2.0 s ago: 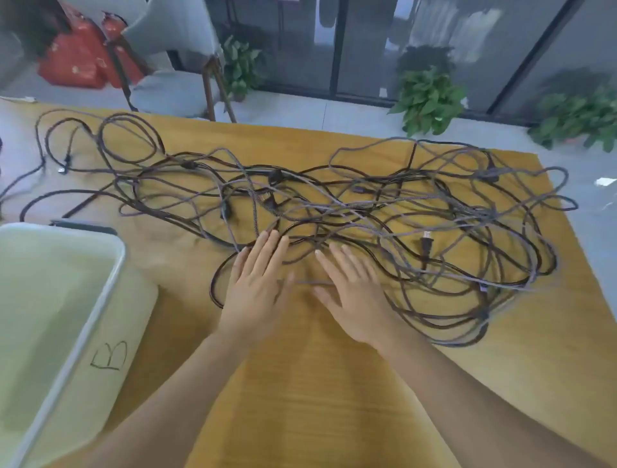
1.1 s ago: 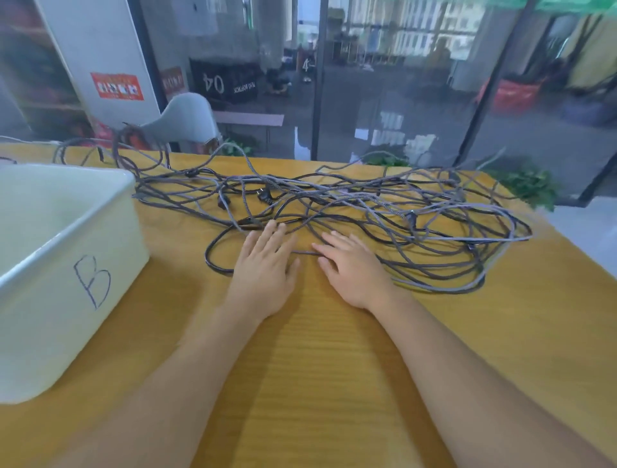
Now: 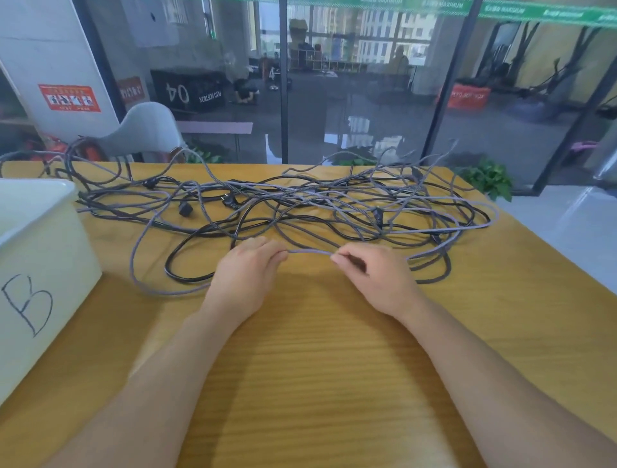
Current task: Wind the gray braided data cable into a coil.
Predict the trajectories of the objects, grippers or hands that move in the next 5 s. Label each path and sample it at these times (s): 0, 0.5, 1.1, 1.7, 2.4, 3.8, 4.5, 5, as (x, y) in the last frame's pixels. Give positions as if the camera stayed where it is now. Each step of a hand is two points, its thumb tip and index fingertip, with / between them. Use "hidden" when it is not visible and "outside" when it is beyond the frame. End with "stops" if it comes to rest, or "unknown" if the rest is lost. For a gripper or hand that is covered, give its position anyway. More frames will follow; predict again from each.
gray braided data cable: hidden hidden hidden (235, 241) (284, 224) (294, 252) (283, 281) (301, 262)
smooth light gray cable: (308, 251) (274, 258) (233, 276) (220, 296) (291, 364) stops
left hand: (280, 251)/(282, 254) (213, 240)/(210, 231) (169, 253)/(160, 225) (176, 233)/(191, 238) (211, 248)/(216, 243) (289, 262)/(294, 257) (198, 228)/(190, 232) (198, 223)/(195, 207)
right hand: (336, 254)/(334, 263) (338, 262)/(334, 260) (265, 258)/(260, 234) (241, 251)/(237, 259) (330, 234)/(315, 236) (296, 251)/(294, 250) (298, 306)/(301, 303) (299, 255)/(287, 262)

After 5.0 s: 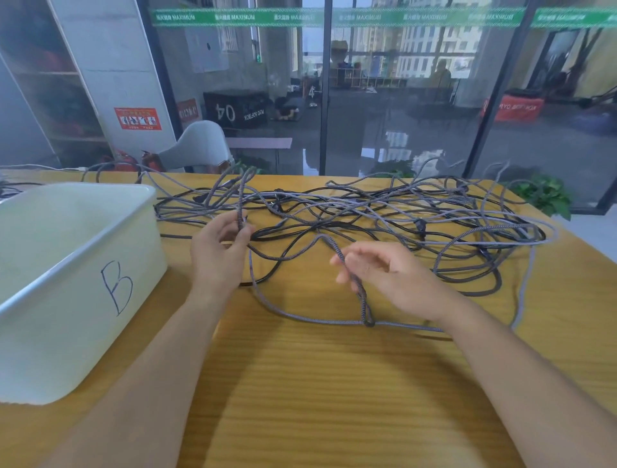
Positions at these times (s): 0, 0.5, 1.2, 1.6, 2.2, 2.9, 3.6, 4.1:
gray braided data cable: (345, 265) (331, 260) (332, 316) (333, 291) (322, 308) (324, 307) (339, 318) (345, 273)
left hand: (251, 226)/(249, 212) (319, 277)/(333, 265) (326, 255)/(322, 237) (309, 245)/(316, 241) (331, 199)/(338, 187) (295, 191)/(333, 202) (298, 190)/(323, 218) (322, 213)/(355, 233)
right hand: (345, 258)/(332, 265) (376, 221)/(357, 240) (334, 271)/(336, 288) (348, 263)/(353, 281) (368, 193)/(363, 161) (321, 254)/(329, 270) (373, 233)/(389, 250) (373, 200)/(357, 220)

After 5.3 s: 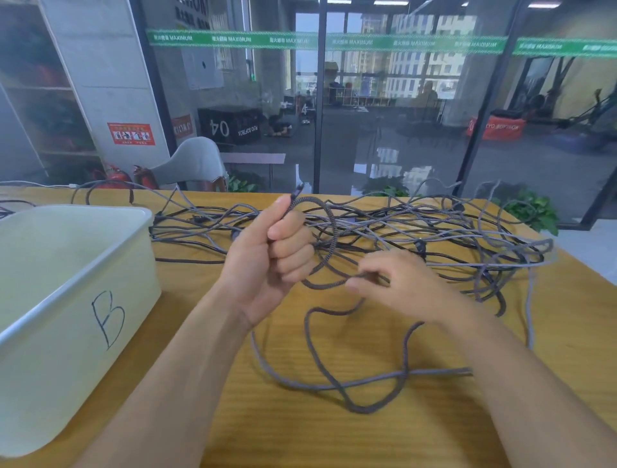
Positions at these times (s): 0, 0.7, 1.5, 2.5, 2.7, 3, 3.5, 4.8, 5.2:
gray braided data cable: (326, 282) (347, 284) (330, 245) (305, 264) (310, 252) (324, 252) (321, 253) (333, 247) (336, 250)
left hand: (291, 202)/(273, 240) (337, 238)/(329, 278) (328, 237)/(348, 290) (298, 225)/(310, 255) (300, 220)/(297, 250) (295, 223)/(277, 249) (299, 220)/(289, 252) (325, 240)/(312, 270) (332, 244)/(319, 274)
right hand: (343, 279)/(373, 293) (378, 230)/(357, 241) (341, 245)/(339, 275) (318, 300)/(297, 303) (317, 304)/(304, 300) (322, 298)/(313, 276) (342, 280)/(351, 276) (360, 256)/(370, 280) (366, 255)/(413, 277)

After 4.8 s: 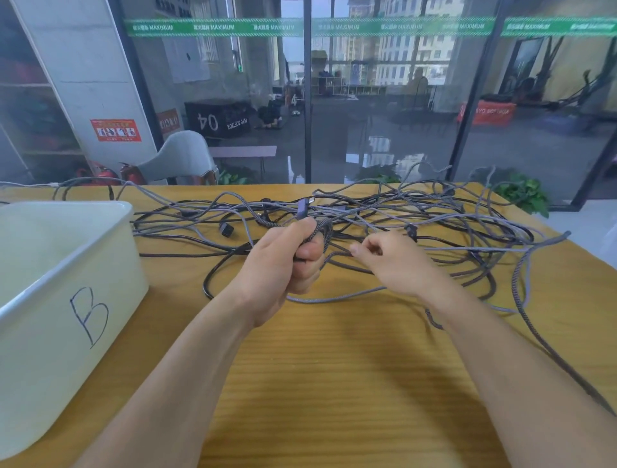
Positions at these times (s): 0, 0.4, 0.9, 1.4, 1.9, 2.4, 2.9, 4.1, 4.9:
gray braided data cable: (320, 234) (324, 236) (316, 236) (307, 232) (286, 231) (282, 234) (266, 219) (305, 229) (312, 237)
left hand: (310, 225)/(297, 256) (318, 230)/(304, 261) (323, 238)/(315, 275) (309, 231)/(304, 266) (287, 218)/(281, 247) (284, 209)/(287, 243) (275, 206)/(276, 241) (294, 214)/(280, 248) (328, 243)/(318, 278)
right hand: (350, 242)/(361, 265) (355, 240)/(403, 261) (357, 233)/(347, 232) (329, 241)/(319, 224) (322, 243)/(313, 266) (298, 263)/(284, 300) (288, 288)/(323, 316) (373, 259)/(388, 283) (362, 227)/(347, 216)

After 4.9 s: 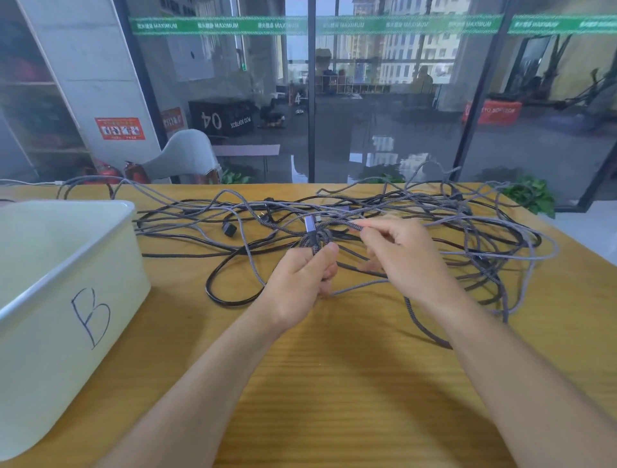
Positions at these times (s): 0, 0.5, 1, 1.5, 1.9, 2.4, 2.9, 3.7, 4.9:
gray braided data cable: (316, 238) (298, 233) (282, 225) (293, 242) (319, 230) (311, 229) (335, 241) (309, 227) (273, 219)
left hand: (333, 245)/(322, 281) (322, 223)/(304, 268) (296, 228)/(292, 252) (298, 206)/(300, 237) (312, 221)/(303, 248) (295, 215)/(285, 243) (339, 247)/(318, 271) (320, 239)/(296, 270) (284, 215)/(289, 247)
right hand: (367, 228)/(351, 218) (334, 247)/(312, 230) (330, 278)/(315, 296) (301, 295)/(329, 350) (310, 298)/(345, 325) (386, 317)/(396, 331) (380, 223)/(411, 248) (375, 232)/(353, 214) (336, 261)/(312, 252)

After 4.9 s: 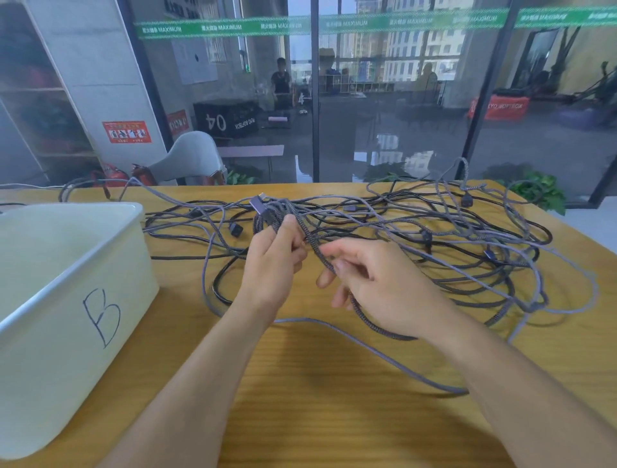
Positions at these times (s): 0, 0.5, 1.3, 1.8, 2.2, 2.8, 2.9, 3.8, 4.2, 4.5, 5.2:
gray braided data cable: (280, 218) (271, 217) (341, 236) (335, 233) (349, 253) (345, 251) (337, 248) (305, 232) (309, 232) (363, 250) (370, 253)
left hand: (290, 215)/(297, 247) (289, 212)/(304, 241) (323, 214)/(306, 252) (308, 211)/(291, 248) (339, 233)/(319, 266) (361, 258)/(341, 289) (354, 255)/(336, 285) (329, 222)/(319, 282) (330, 236)/(322, 269) (383, 261)/(354, 294) (382, 269)/(366, 300)
right hand: (343, 260)/(319, 251) (316, 265)/(324, 317) (379, 319)/(395, 334) (415, 345)/(408, 339) (399, 264)/(422, 276) (399, 240)/(381, 232) (387, 251)/(363, 231) (343, 279)/(314, 247) (376, 242)/(360, 222) (373, 257)/(368, 202) (380, 248)/(365, 216)

